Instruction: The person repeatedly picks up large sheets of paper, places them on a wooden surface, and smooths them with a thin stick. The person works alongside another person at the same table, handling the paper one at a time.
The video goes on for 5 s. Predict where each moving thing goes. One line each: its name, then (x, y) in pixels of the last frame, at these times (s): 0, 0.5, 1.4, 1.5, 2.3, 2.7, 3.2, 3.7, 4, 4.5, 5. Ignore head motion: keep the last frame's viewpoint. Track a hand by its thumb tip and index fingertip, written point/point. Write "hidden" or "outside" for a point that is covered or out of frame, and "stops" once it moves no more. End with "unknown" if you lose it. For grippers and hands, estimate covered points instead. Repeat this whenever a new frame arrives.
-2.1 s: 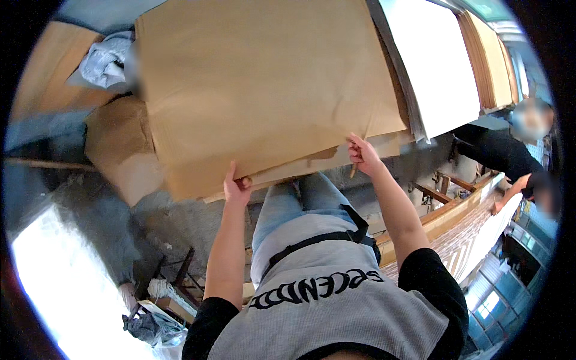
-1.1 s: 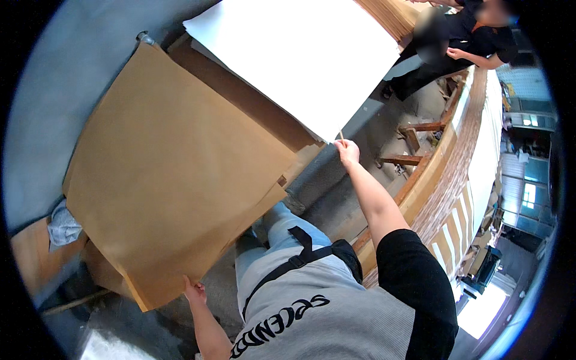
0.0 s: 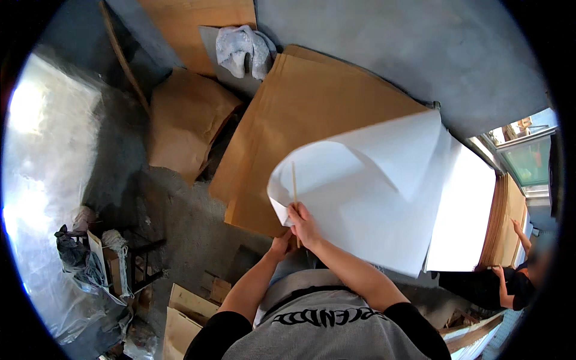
thin wooden stick: (295, 200) (311, 233) hidden hidden hidden (396, 279) (378, 264) (379, 261) (377, 257) (422, 304) hidden
bunch of brown paper sheets: (311, 112) (378, 242) (364, 249) (238, 187) (246, 174) (254, 150) (252, 150) (272, 162) (297, 156) (447, 269) hidden
large white paper sheet: (369, 189) (342, 153) (340, 166) (341, 177) (341, 184) (352, 182) (360, 191) (372, 195) (380, 195) (427, 233) outside
left hand: (291, 228)/(294, 231) (286, 230)/(288, 234) (251, 227)/(254, 231) (250, 227)/(252, 230) (252, 220)/(256, 225) (265, 221)/(269, 227) (251, 227)/(257, 234) (240, 229)/(245, 239) (242, 206)/(246, 214) (521, 171)/(518, 151) unknown
right hand: (292, 208)/(289, 211) (306, 224)/(301, 230) (409, 235)/(405, 237) (407, 246)/(404, 247) (408, 255)/(402, 255) (400, 265)/(390, 269) (373, 262)/(365, 266) (373, 263)/(368, 268) (372, 257)/(363, 265) (415, 302)/(409, 298) unknown

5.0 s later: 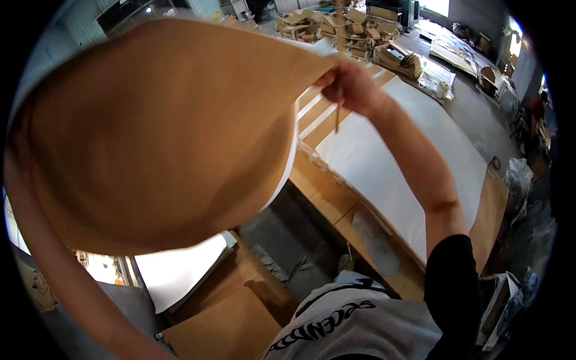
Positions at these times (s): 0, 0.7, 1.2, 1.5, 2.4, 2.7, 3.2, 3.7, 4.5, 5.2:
thin wooden stick: (340, 67) (424, 235) (432, 278) (433, 282) (437, 285) (439, 285) (439, 286) (437, 287) (437, 284) (430, 283)
bunch of brown paper sheets: (162, 135) outside (372, 110) (365, 117) (361, 124) (361, 127) (360, 127) (362, 126) (364, 120) (370, 116)
large white paper sheet: (290, 166) (430, 84) (425, 153) (418, 157) (408, 165) (408, 167) (407, 166) (408, 166) (424, 171) (426, 180)
right hand: (327, 59)/(326, 78) (532, 214)/(530, 209) (437, 268)/(435, 266) (435, 273)/(432, 270) (440, 275)/(437, 273) (443, 274)/(439, 272) (442, 275)/(438, 272) (440, 277)/(437, 274) (437, 274)/(435, 273) (434, 273)/(432, 273)

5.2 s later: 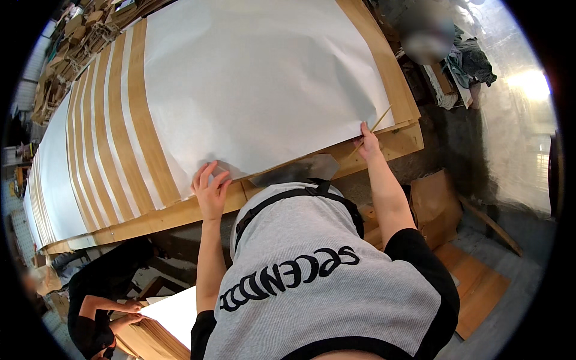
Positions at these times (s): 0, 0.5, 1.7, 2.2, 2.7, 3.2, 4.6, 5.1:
thin wooden stick: (370, 132) (385, 133) (225, 140) (296, 286) (385, 285) (380, 294) (386, 293) (390, 285)
bunch of brown paper sheets: (142, 112) (142, 108) (144, 138) stops
large white paper sheet: (261, 85) (272, 66) (302, 272) stops
left hand: (229, 181)/(227, 174) (229, 181)/(227, 175) (251, 184)/(248, 181) (343, 270)/(341, 269) (402, 248)/(401, 248) (416, 202)/(415, 203) (417, 238)/(415, 240) (409, 255)/(409, 255)
right hand: (363, 123)/(360, 123) (373, 131)/(370, 135) (239, 141)/(234, 138) (295, 282)/(294, 278) (385, 284)/(388, 284) (385, 291)/(382, 289) (389, 292)/(385, 289) (389, 286)/(391, 284)

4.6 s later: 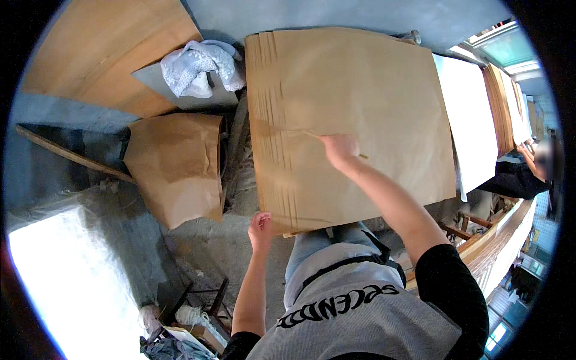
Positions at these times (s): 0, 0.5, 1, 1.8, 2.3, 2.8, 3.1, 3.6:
thin wooden stick: (331, 141) (329, 163) (394, 193) (417, 212) (423, 196) (412, 213) (425, 217) (487, 325)
bunch of brown paper sheets: (351, 121) (349, 131) (351, 142) (352, 139) (344, 121) (340, 143) (366, 139) (504, 215)
left hand: (267, 219)/(269, 215) (278, 192)/(277, 187) (294, 201)/(290, 195) (330, 212)/(330, 215) (328, 215)/(326, 212) (315, 216)/(315, 218) (336, 177)/(322, 165) unknown
right hand: (326, 142)/(330, 145) (335, 165)/(323, 158) (389, 191)/(387, 189) (416, 202)/(414, 210) (414, 193)/(413, 199) (405, 206)/(405, 217) (417, 214)/(415, 222) (489, 318)/(488, 311)

